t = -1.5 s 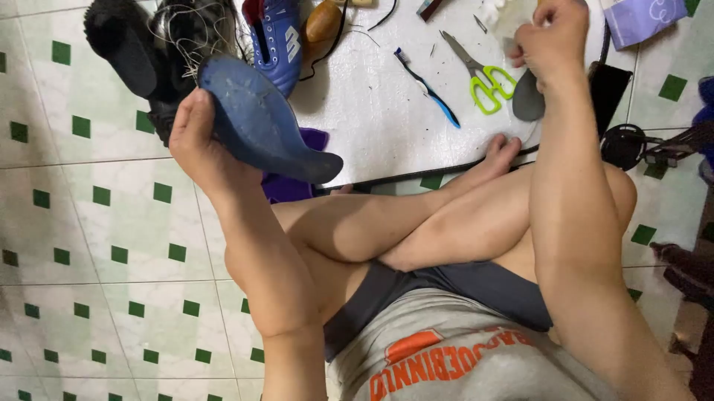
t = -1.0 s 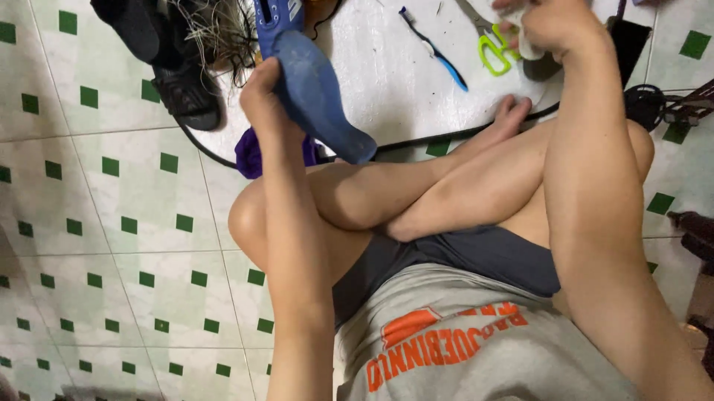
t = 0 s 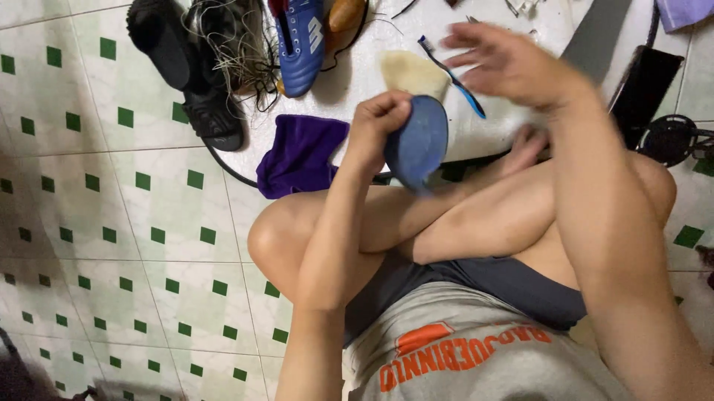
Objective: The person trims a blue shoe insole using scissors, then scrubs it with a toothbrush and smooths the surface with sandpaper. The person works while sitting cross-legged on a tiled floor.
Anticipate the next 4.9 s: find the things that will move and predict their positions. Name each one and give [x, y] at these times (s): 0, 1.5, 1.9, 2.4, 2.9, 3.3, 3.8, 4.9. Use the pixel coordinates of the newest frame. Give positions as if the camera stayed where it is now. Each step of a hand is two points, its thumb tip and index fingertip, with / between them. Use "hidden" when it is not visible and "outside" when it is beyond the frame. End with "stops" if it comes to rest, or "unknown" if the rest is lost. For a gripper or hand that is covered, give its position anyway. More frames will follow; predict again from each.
blue shoe insole: [417, 143] [391, 147] [313, 116] [297, 133] [296, 131] [356, 134] [386, 123] [392, 119]
green-handled scissors: [508, 56] [508, 56] [508, 56] [508, 56] [514, 58] outside outside outside
cream perforated insole piece: [413, 74] [423, 120] [378, 118] [326, 117] stops
left hand: [406, 109]/[412, 106] [376, 101]/[378, 97] [276, 83]/[280, 87] [260, 96]/[268, 92] [256, 97]/[263, 92] [322, 98]/[330, 96] [351, 100]/[359, 97] [363, 98]/[369, 98]
right hand: [471, 87]/[454, 30] [434, 137]/[439, 143] [521, 93]/[499, 90] [514, 76]/[522, 58] [521, 94]/[538, 83] [540, 59]/[557, 28] [449, 117]/[461, 79] [452, 110]/[475, 95]

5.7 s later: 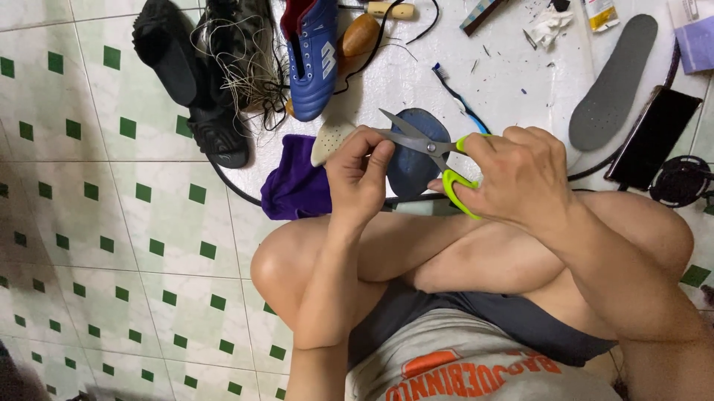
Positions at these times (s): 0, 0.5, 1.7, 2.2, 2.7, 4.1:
blue shoe insole: [415, 156] [417, 156] [420, 156] [429, 183] [460, 152] [422, 168]
green-handled scissors: [440, 151] [445, 147] [479, 117] [478, 110] [514, 89] [515, 94]
left hand: [389, 146]/[392, 153] [389, 135]/[401, 143] [390, 131]/[399, 125] [410, 150]/[417, 154] [444, 164]/[445, 156] [400, 130]/[412, 143]
right hand: [433, 177]/[477, 153] [451, 164]/[482, 157] [462, 144]/[493, 140] [446, 146]/[458, 130] [486, 107]/[484, 109] [434, 161]/[435, 76]

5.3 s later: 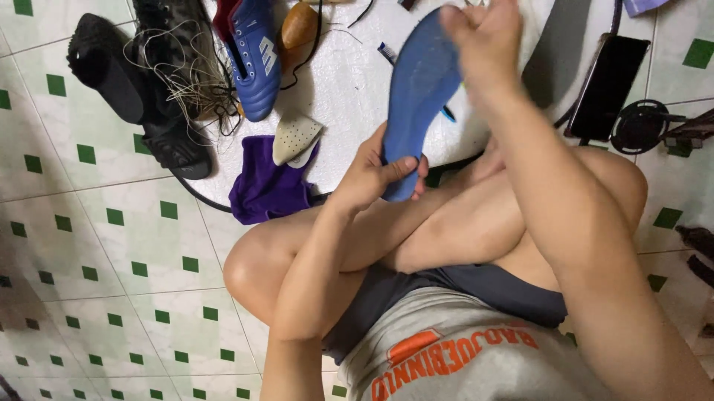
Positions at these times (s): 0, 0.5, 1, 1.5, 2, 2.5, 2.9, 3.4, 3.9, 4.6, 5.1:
blue shoe insole: [417, 100] [387, 132] [359, 125] [354, 124] [359, 125] [358, 126] [365, 127] [360, 128] [360, 134] [361, 133] [353, 129]
blue and white toothbrush: [437, 100] [437, 100] [429, 28] [394, 79] [387, 93] [376, 125] [395, 76] [408, 71] [420, 43] [414, 56] [422, 97]
left hand: [415, 162]/[418, 125] [357, 117]/[410, 140] [314, 108]/[379, 99] [303, 104]/[377, 114] [308, 110]/[379, 122] [295, 112]/[375, 107] [290, 114]/[387, 113] [303, 111]/[380, 110] [310, 110]/[384, 114] [314, 110]/[384, 116] [305, 108]/[375, 114]
right hand: [449, 17]/outside [436, 27]/[424, 21] [455, 54]/[455, 41] [441, 88]/[431, 78] [434, 101]/[420, 94] [424, 131]/[407, 117] [449, 83]/[431, 68] [456, 80]/[440, 64] [462, 57]/[446, 44] [454, 66]/[442, 51] [465, 92]/[446, 82]

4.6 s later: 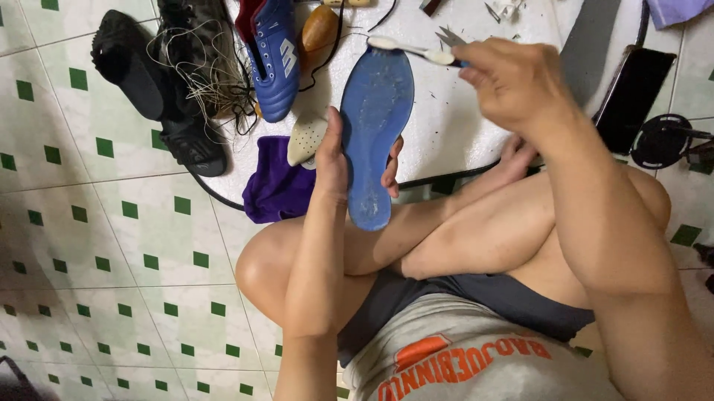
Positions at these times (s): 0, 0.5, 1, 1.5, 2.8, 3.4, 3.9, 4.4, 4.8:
blue shoe insole: [374, 131] [366, 127] [374, 131] [373, 132] [380, 135] [377, 128] [375, 128] [390, 153] [378, 148]
blue and white toothbrush: [433, 55] [441, 96] [474, 33] [429, 103] [454, 44] [444, 52] [418, 95] [444, 55] [420, 105]
left hand: [328, 106]/[398, 115] [320, 104]/[388, 113] [328, 104]/[397, 119] [329, 105]/[397, 116] [335, 108]/[402, 117] [331, 107]/[400, 113] [328, 107]/[397, 118] [346, 119]/[417, 112] [337, 112]/[400, 96]
right hand: [470, 68]/[459, 53] [480, 94]/[461, 84] [525, 27]/[506, 10] [483, 100]/[448, 82] [509, 51]/[483, 34] [500, 55]/[475, 35] [473, 77]/[454, 72] [424, 93]/[428, 87] [475, 92]/[455, 91]

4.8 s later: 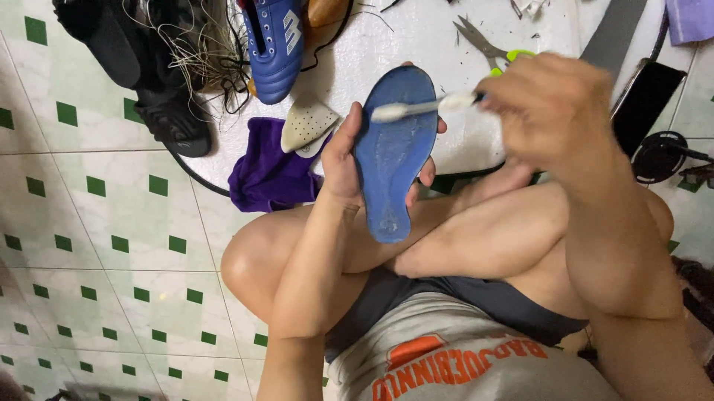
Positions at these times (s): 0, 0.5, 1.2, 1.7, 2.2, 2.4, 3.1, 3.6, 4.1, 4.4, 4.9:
blue shoe insole: [395, 148] [396, 143] [386, 139] [382, 137] [378, 135] [376, 136] [379, 137] [385, 136] [389, 136] [385, 137] [384, 140]
blue and white toothbrush: [444, 104] [460, 75] [450, 87] [460, 51] [463, 65] [420, 119] [432, 137] [419, 122] [451, 53] [427, 89] [473, 25]
left hand: [354, 105]/[422, 91] [350, 102]/[421, 95] [340, 99]/[411, 93] [333, 99]/[405, 90] [329, 97]/[400, 95] [326, 94]/[402, 99] [330, 95]/[400, 94] [333, 93]/[411, 103] [346, 96]/[414, 108] [344, 93]/[408, 97] [343, 96]/[410, 100]
right hand: [506, 95]/[486, 91] [531, 85]/[508, 68] [506, 88]/[482, 85] [518, 55]/[501, 45] [525, 60]/[504, 55] [469, 99]/[461, 107] [491, 119]/[476, 124] [470, 112]/[460, 116] [514, 60]/[496, 52] [476, 85]/[464, 85] [512, 43]/[512, 38]

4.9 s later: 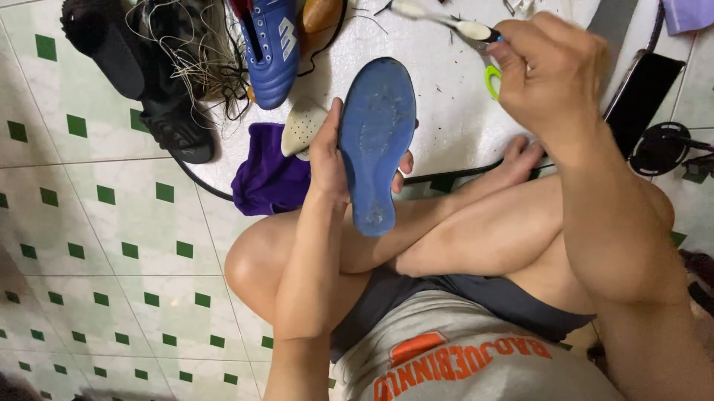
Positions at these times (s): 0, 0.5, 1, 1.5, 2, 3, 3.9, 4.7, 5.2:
blue shoe insole: [376, 140] [416, 167] [415, 166] [418, 166] [422, 167] [416, 166] [401, 154] [402, 159] [384, 144]
blue and white toothbrush: [460, 25] [432, 62] [450, 50] [451, 51] [463, 53] [454, 56] [432, 73] stops
left hand: [333, 99]/[400, 101] [416, 148]/[432, 155] [414, 149]/[423, 147] [413, 139]/[430, 129] [414, 132]/[420, 125] [396, 135]/[405, 142] [389, 121]/[394, 116] [385, 138]/[388, 127] [370, 146]/[363, 149]
right hand: [499, 41]/[499, 36] [431, 112]/[453, 99] [441, 109]/[449, 91] [461, 104]/[453, 104] [449, 113]/[447, 119] [441, 108]/[435, 122] [510, 80]/[539, 45] [502, 97]/[527, 69] [509, 92]/[532, 59]

